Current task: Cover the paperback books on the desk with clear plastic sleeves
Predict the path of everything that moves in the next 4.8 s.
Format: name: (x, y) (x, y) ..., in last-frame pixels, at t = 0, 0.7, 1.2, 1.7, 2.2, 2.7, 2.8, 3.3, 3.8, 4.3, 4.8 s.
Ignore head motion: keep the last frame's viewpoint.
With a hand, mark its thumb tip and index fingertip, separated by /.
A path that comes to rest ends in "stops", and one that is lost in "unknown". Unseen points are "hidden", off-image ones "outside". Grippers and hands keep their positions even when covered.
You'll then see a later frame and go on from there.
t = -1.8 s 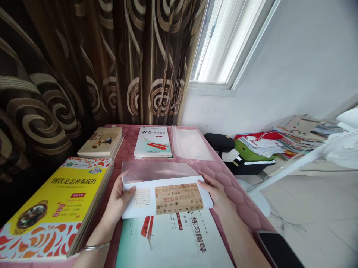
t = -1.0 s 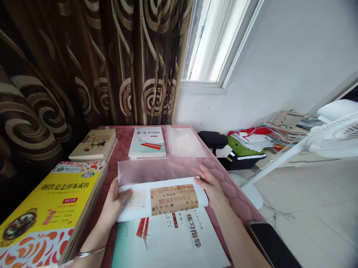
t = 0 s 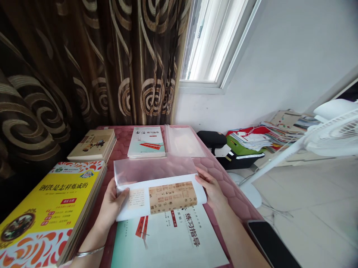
white and teal calligraphy paperback: (163, 217) (163, 218) (163, 214) (163, 213) (162, 211) (161, 210) (162, 210) stops
clear plastic book sleeve: (155, 169) (155, 168) (153, 168) (153, 168) (156, 165) (156, 164) stops
right hand: (195, 176)/(195, 167) (195, 176)/(195, 171) (194, 176)/(194, 178) (193, 176)/(193, 180) (194, 175)/(194, 182) (193, 176)/(194, 182) (193, 176)/(194, 183) (194, 176)/(193, 181) (194, 176)/(192, 180) (193, 175)/(195, 185) (193, 176)/(194, 185)

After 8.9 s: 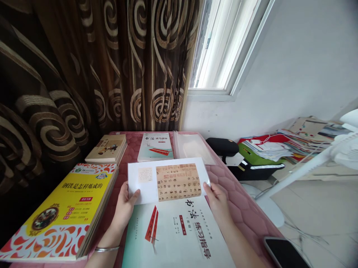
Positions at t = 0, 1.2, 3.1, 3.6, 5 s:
white and teal calligraphy paperback: (171, 207) (170, 207) (166, 220) (172, 216) (169, 213)
clear plastic book sleeve: (166, 170) (167, 171) (163, 184) (167, 182) (165, 181)
left hand: (140, 188)/(136, 182) (140, 186)/(136, 185) outside/(188, 249) (165, 206)/(162, 190) (165, 181)/(164, 169)
right hand: (203, 183)/(203, 191) (199, 185)/(197, 183) (194, 182)/(193, 184) (194, 181)/(197, 176) (164, 176)/(169, 168)

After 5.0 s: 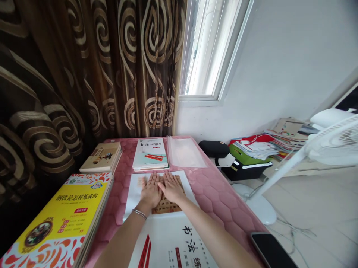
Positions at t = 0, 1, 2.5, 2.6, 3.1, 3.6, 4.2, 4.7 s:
left hand: (160, 187)/(159, 175) (165, 185)/(161, 174) (133, 205)/(133, 193) stops
right hand: (158, 182)/(164, 174) (172, 182)/(178, 173) (164, 182)/(168, 179) (149, 184)/(154, 182) (132, 175)/(140, 175) (129, 189)/(137, 188) (132, 188)/(137, 184) (186, 191)/(182, 186)

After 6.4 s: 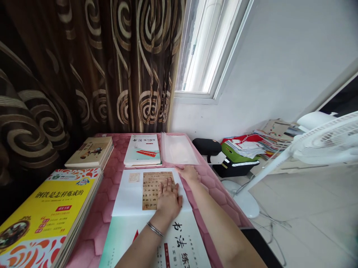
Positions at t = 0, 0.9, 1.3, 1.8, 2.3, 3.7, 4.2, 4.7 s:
white and teal calligraphy paperback: (150, 216) (150, 216) (150, 216) (150, 216) (150, 216) (154, 217) (157, 227) (147, 226)
clear plastic book sleeve: (150, 182) (150, 182) (150, 182) (150, 182) (150, 182) (152, 184) (143, 191) (106, 218)
left hand: (182, 196)/(178, 184) (182, 196)/(178, 184) (153, 181)/(151, 172) (145, 183)/(145, 172) (138, 180)/(134, 169) (137, 175)/(136, 168) (124, 183)/(123, 180) (84, 226)/(72, 239)
right hand: (175, 168)/(181, 171) (175, 168)/(180, 172) (175, 167)/(181, 172) (139, 180)/(143, 171) (164, 177)/(170, 170) unknown

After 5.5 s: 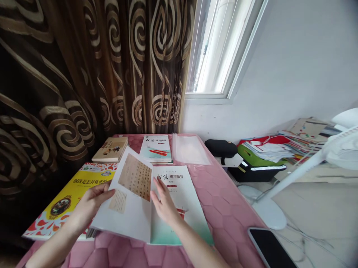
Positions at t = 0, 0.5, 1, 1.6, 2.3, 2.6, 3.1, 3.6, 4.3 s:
white and teal calligraphy paperback: (154, 203) (172, 204) (179, 202) (176, 204) (176, 204) (175, 204) (168, 203) (167, 200) (165, 199)
clear plastic book sleeve: (124, 194) (157, 191) (179, 202) (176, 204) (176, 204) (175, 204) (168, 203) (167, 200) (165, 199)
left hand: (118, 190)/(105, 200) (152, 182)/(156, 175) (176, 195)/(173, 181) (187, 191)/(183, 180) (153, 186)/(152, 177) (145, 193)/(148, 182) (179, 210)/(179, 195) (156, 216)/(154, 199) (156, 215)/(154, 198)

